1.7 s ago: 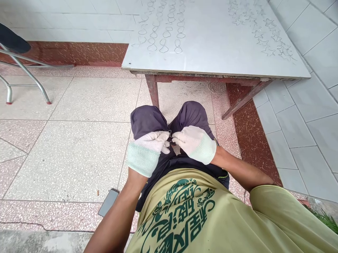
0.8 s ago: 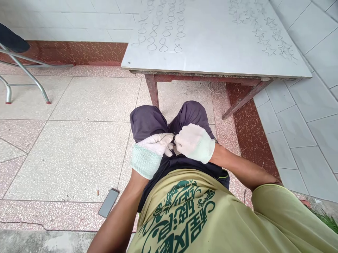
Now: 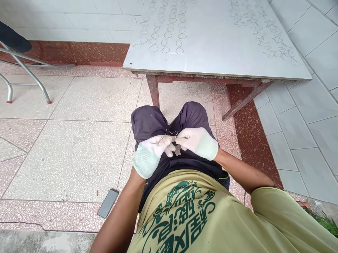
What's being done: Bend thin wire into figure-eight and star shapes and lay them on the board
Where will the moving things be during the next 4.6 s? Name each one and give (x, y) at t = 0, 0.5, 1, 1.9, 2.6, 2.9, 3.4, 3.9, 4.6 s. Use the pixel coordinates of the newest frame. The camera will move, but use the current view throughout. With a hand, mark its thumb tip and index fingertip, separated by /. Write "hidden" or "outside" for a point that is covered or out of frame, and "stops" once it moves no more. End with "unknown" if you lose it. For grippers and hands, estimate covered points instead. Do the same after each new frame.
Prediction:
thin wire star: (172, 135) (173, 136) (172, 135) (177, 136) (177, 140) (176, 140) (174, 138) stops
left hand: (172, 137)/(174, 142) (174, 138)/(175, 148) (172, 137)/(174, 144) (176, 138)/(176, 148) (177, 148)/(174, 154) (179, 148)/(175, 153) (177, 145)/(175, 150) (175, 145)/(173, 152) (175, 149)/(171, 147)
right hand: (176, 139)/(179, 146) (175, 142)/(181, 145) (175, 139)/(179, 142) (181, 130)/(178, 134) (181, 135)/(181, 141) (179, 135)/(179, 141) (177, 141)/(178, 144) (177, 142)/(180, 144) (175, 137)/(180, 142)

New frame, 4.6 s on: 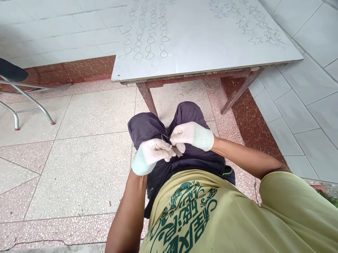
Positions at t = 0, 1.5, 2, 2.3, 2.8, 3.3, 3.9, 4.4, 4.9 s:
thin wire star: (168, 141) (167, 136) (167, 135) (167, 136) (166, 135) (167, 136) (165, 134) (162, 134) (162, 132)
left hand: (171, 153)/(168, 151) (169, 143)/(169, 143) (167, 140)/(166, 139) (164, 141)/(165, 140) (165, 141)/(151, 127) (165, 140)/(167, 139) (163, 139)/(167, 139) (160, 139)/(165, 140) (160, 137)/(164, 138)
right hand: (169, 141)/(175, 145) (170, 133)/(175, 143) (170, 141)/(176, 145) (171, 140)/(176, 144) (173, 136)/(178, 142) (170, 140)/(176, 147) (167, 141)/(170, 145) (166, 139)/(171, 146) (166, 135)/(170, 142)

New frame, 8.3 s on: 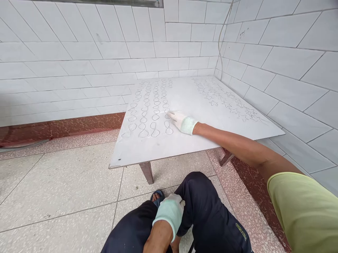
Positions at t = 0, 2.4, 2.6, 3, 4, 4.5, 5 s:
thin looped figure-eight wire: (167, 116) (163, 189) (163, 195) (178, 205) (167, 173) (168, 157) (170, 147)
left hand: (185, 203)/(182, 196) (175, 189)/(172, 190) (171, 193)/(170, 192) unknown
right hand: (172, 120)/(164, 116) (174, 210)/(172, 207) (177, 200)/(172, 201) (180, 199)/(183, 201) (171, 169)/(178, 175) (169, 152)/(181, 164) (178, 151)/(184, 162)

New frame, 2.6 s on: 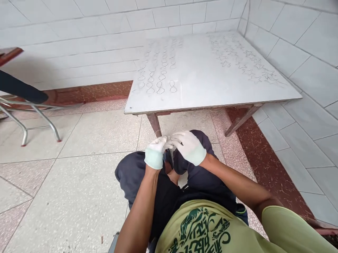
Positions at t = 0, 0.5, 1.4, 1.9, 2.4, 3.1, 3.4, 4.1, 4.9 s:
thin looped figure-eight wire: (161, 136) (170, 139) (163, 117) (166, 107) (168, 99) (164, 98) (161, 102) (170, 111) (172, 120)
right hand: (172, 140)/(168, 142) (171, 135)/(174, 139) (167, 116)/(174, 123) (167, 103)/(177, 114) (176, 104)/(180, 115) (171, 101)/(173, 110) (171, 100)/(171, 106) (172, 107)/(177, 116) (169, 115)/(175, 123)

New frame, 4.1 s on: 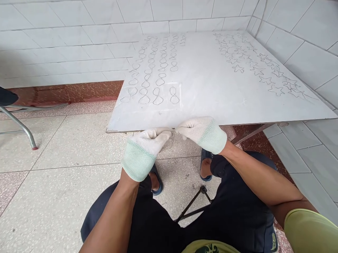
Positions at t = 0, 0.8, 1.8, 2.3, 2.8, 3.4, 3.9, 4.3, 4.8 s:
thin looped figure-eight wire: (173, 134) (176, 147) (175, 143) (175, 145) (174, 133) (177, 141) (177, 135) (174, 134) (174, 133)
left hand: (171, 132)/(171, 133) (180, 143)/(175, 149) (177, 141)/(176, 148) (173, 147)/(170, 149) (169, 135)/(171, 135) (173, 137)/(170, 140) (173, 136)/(173, 137) (169, 131)/(168, 138) (169, 133)/(169, 139)
right hand: (177, 128)/(184, 140) (173, 139)/(179, 148) (177, 141)/(178, 144) (181, 144)/(181, 147) (177, 134)/(179, 146) (181, 136)/(175, 143) (181, 135)/(187, 147) (178, 132)/(178, 139) (175, 134)/(174, 142)

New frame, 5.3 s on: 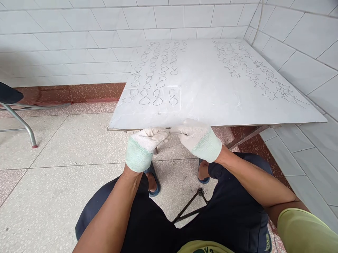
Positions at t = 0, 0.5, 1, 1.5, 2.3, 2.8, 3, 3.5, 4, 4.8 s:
left hand: (167, 133)/(165, 140) (176, 138)/(170, 145) (167, 131)/(167, 137) unknown
right hand: (179, 132)/(167, 135) (181, 134)/(172, 139) (178, 127)/(175, 133) (176, 128)/(179, 138) (176, 126)/(175, 136) (174, 129)/(172, 132) (172, 128)/(174, 137) (175, 127)/(176, 136) (174, 129)/(176, 137) (172, 128)/(173, 136)

